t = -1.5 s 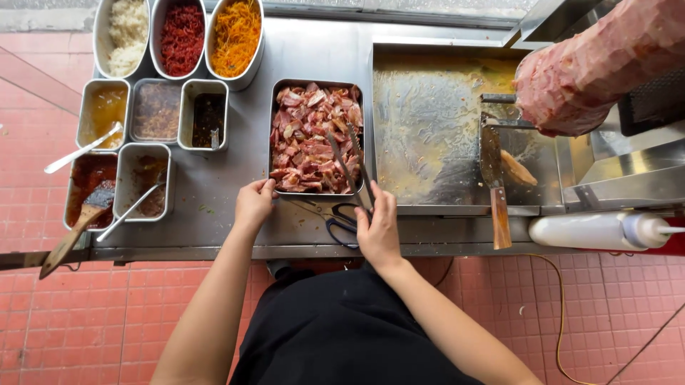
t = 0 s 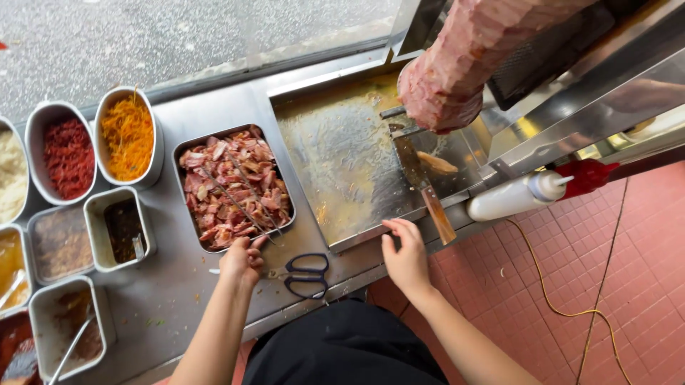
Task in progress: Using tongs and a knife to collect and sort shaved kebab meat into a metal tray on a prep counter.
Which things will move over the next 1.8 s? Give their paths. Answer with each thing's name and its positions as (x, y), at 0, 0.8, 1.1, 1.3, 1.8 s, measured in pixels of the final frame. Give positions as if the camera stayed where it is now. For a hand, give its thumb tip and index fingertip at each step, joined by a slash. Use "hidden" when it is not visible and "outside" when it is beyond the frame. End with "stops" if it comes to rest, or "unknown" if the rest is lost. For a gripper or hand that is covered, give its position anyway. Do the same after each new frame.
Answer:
metal tray of shaved meat: (234, 188) (199, 138) (269, 162) stops
metal tongs: (240, 201) (208, 148) hidden hidden hidden
left hand: (247, 238)/(248, 235) (213, 173)/(216, 174) (358, 27)/(359, 21) outside outside
right hand: (384, 237)/(383, 222) (435, 208)/(436, 194) outside outside outside

